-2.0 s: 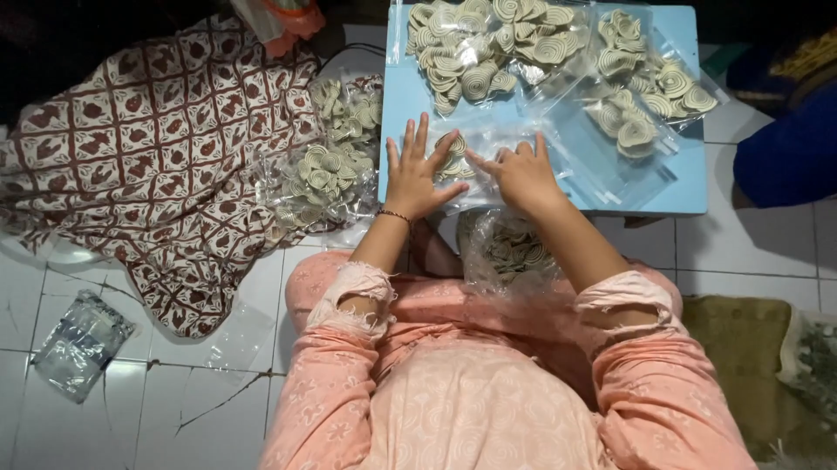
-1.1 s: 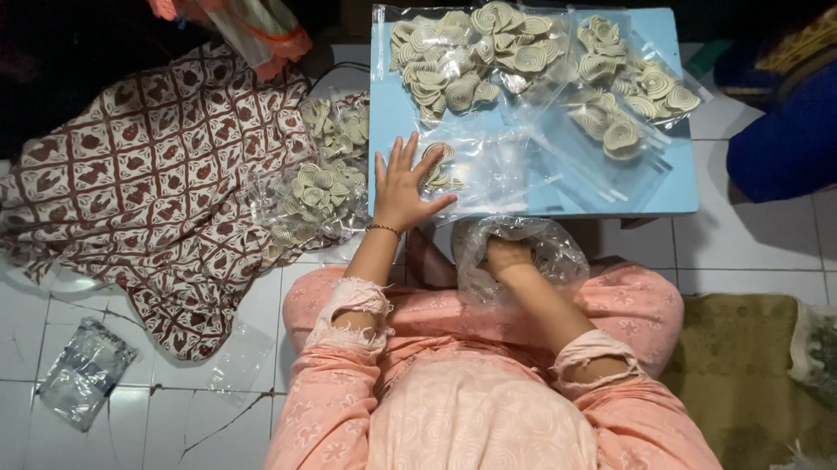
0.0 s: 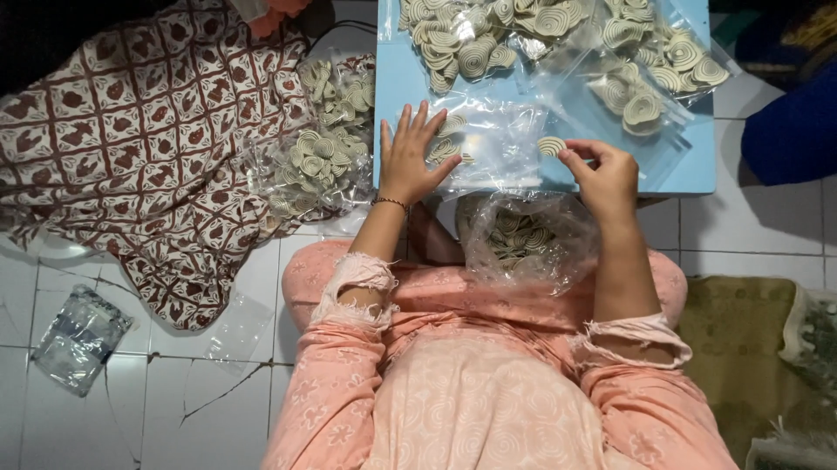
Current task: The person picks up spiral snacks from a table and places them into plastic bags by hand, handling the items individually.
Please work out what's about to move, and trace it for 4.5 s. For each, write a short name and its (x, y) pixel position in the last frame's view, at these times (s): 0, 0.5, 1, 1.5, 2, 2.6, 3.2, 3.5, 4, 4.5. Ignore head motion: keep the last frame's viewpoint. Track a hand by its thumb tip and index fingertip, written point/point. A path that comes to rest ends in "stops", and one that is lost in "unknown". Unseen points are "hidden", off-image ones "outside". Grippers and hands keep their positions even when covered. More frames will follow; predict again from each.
spiral snack: (551, 146) (515, 147) (508, 150) (493, 160) (465, 155) stops
small spiral snack piece: hidden hidden hidden hidden hidden hidden hidden hidden (543, 213) (531, 154)
left hand: (464, 157)/(448, 110) (465, 161)/(446, 110) (467, 162)/(448, 110) (468, 163)/(448, 111) (469, 168)/(450, 111) stops
right hand: (563, 154)/(568, 145) (528, 151)/(523, 134) (517, 157)/(512, 146) (504, 158)/(507, 149) (492, 170)/(481, 157) (520, 245)/(521, 238) (503, 250)/(512, 238) (507, 246)/(509, 242) (557, 214)/(553, 203) (537, 156)/(538, 147)

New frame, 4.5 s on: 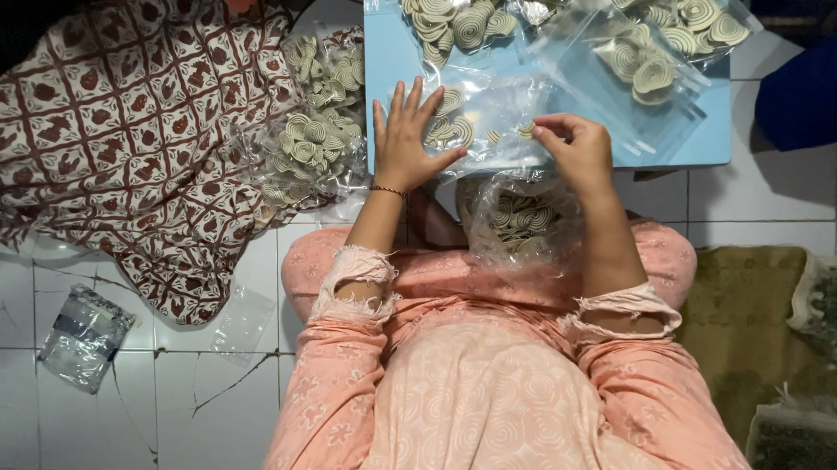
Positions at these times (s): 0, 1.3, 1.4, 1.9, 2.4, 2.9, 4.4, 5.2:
large round spiral snack: hidden hidden hidden hidden hidden (510, 224) (531, 123) (474, 137)
right hand: (534, 131)/(535, 122) (531, 141)/(539, 123) (552, 155)/(558, 159) (500, 228)/(509, 232) (497, 225)/(505, 232) (525, 232)/(511, 216) (544, 134)/(548, 110) (505, 157)/(486, 135)

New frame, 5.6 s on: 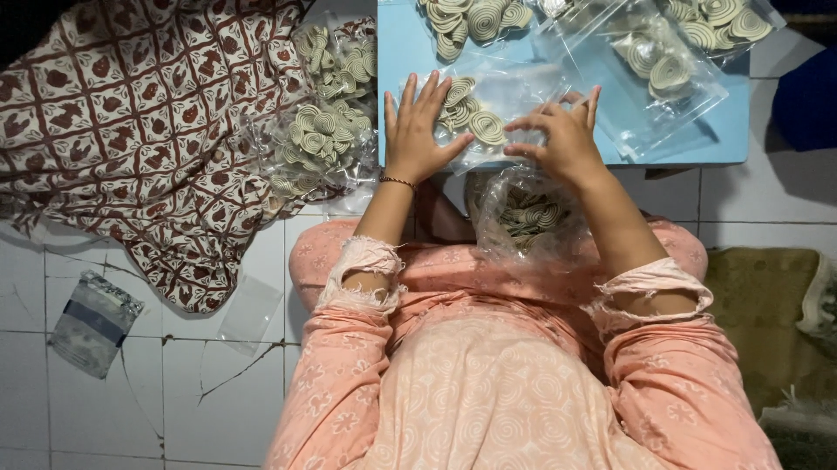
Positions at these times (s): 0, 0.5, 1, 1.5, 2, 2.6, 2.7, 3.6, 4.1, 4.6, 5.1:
large round spiral snack: (487, 128) (465, 125) stops
curled spiral snack: hidden hidden hidden hidden hidden (553, 228) (551, 217) (534, 128) (507, 127) (498, 127) (494, 97)
right hand: (504, 148)/(508, 129) (515, 157)/(483, 142) (556, 176)/(561, 172) (532, 219)/(529, 220) (523, 219)/(521, 219) (542, 237)/(535, 222) (562, 221)/(557, 204) (538, 124)/(553, 127) (518, 130)/(526, 128) (524, 141)/(516, 141) (551, 150)/(499, 106)

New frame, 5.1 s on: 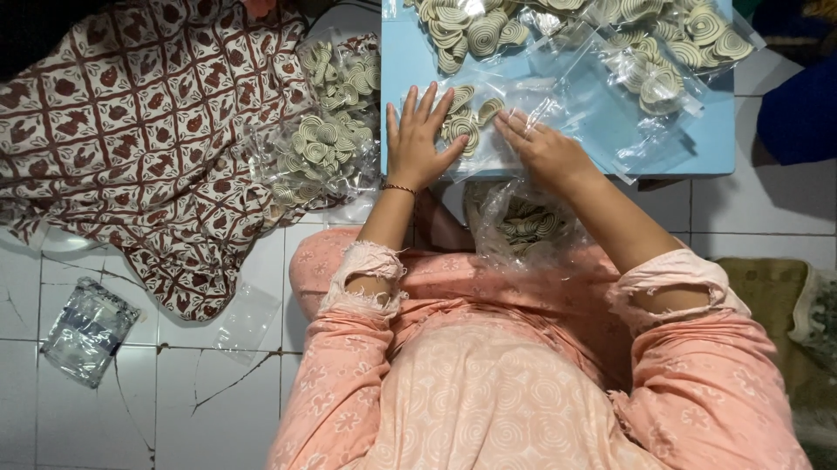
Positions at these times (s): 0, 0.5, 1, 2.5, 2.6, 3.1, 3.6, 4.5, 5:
curled spiral snack: (490, 111) (480, 102) (475, 100) (469, 89) stops
left hand: (468, 136)/(452, 90) (470, 138)/(457, 92) (470, 139)/(457, 92) (470, 140)/(440, 86) (470, 138)/(438, 85) (470, 139)/(437, 88) (471, 140)/(459, 91) (475, 150)/(467, 101) (468, 150)/(466, 107)
right hand: (545, 162)/(494, 119) (517, 147)/(474, 125) (508, 145)/(479, 117) (501, 144)/(475, 111) (503, 144)/(475, 110) (497, 148)/(482, 117) (518, 141)/(461, 110) (532, 163)/(459, 127) (551, 155)/(543, 139)

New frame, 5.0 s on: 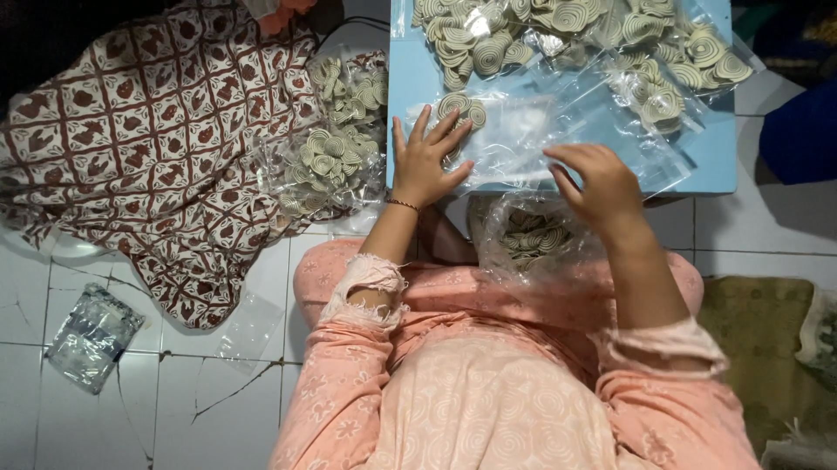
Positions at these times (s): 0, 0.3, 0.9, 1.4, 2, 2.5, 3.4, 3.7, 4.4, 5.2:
crescent spiral snack piece: hidden hidden hidden hidden (574, 153) (516, 162) (489, 165) stops
right hand: (554, 171)/(546, 156) (536, 249)/(534, 252) (510, 242)/(512, 236) (519, 245)/(514, 241) (577, 164)/(582, 155) (538, 156)/(532, 145) (507, 172)/(508, 164) (530, 179)/(500, 162) (538, 253)/(511, 241) (506, 248)/(510, 251)

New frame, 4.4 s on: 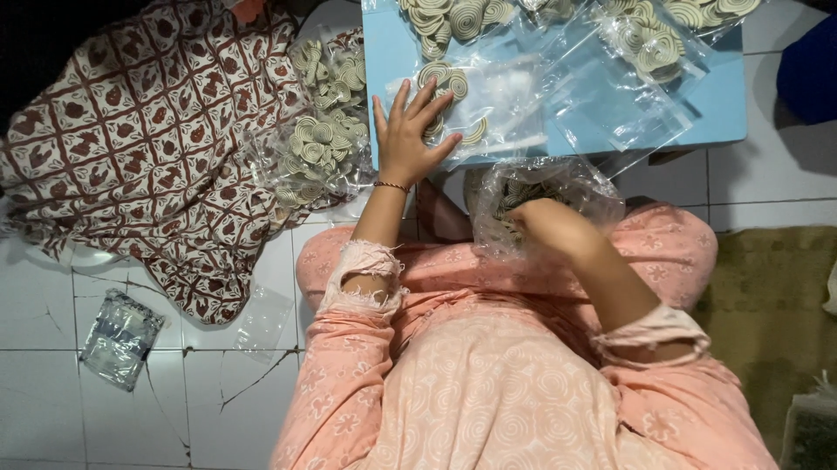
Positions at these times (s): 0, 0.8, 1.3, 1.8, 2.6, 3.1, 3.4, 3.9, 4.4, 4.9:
oval spiral snack: hidden hidden hidden (568, 128) (502, 130) (475, 130) (472, 132) (464, 121) (450, 119) (450, 112)
left hand: (462, 135)/(452, 92) (464, 135)/(454, 92) (464, 135)/(453, 93) (464, 135)/(453, 92) (465, 140)/(452, 93) (470, 151)/(451, 90) (459, 131)/(450, 90) (464, 134)/(446, 87) stops
right hand: (534, 226)/(506, 215) (506, 222)/(510, 225) (507, 210)/(510, 215) (590, 132)/(586, 119) (519, 126)/(509, 117) (495, 137)/(488, 124) (494, 145)/(483, 136) (493, 147)/(470, 125) (494, 150)/(467, 128) (484, 150)/(466, 113)

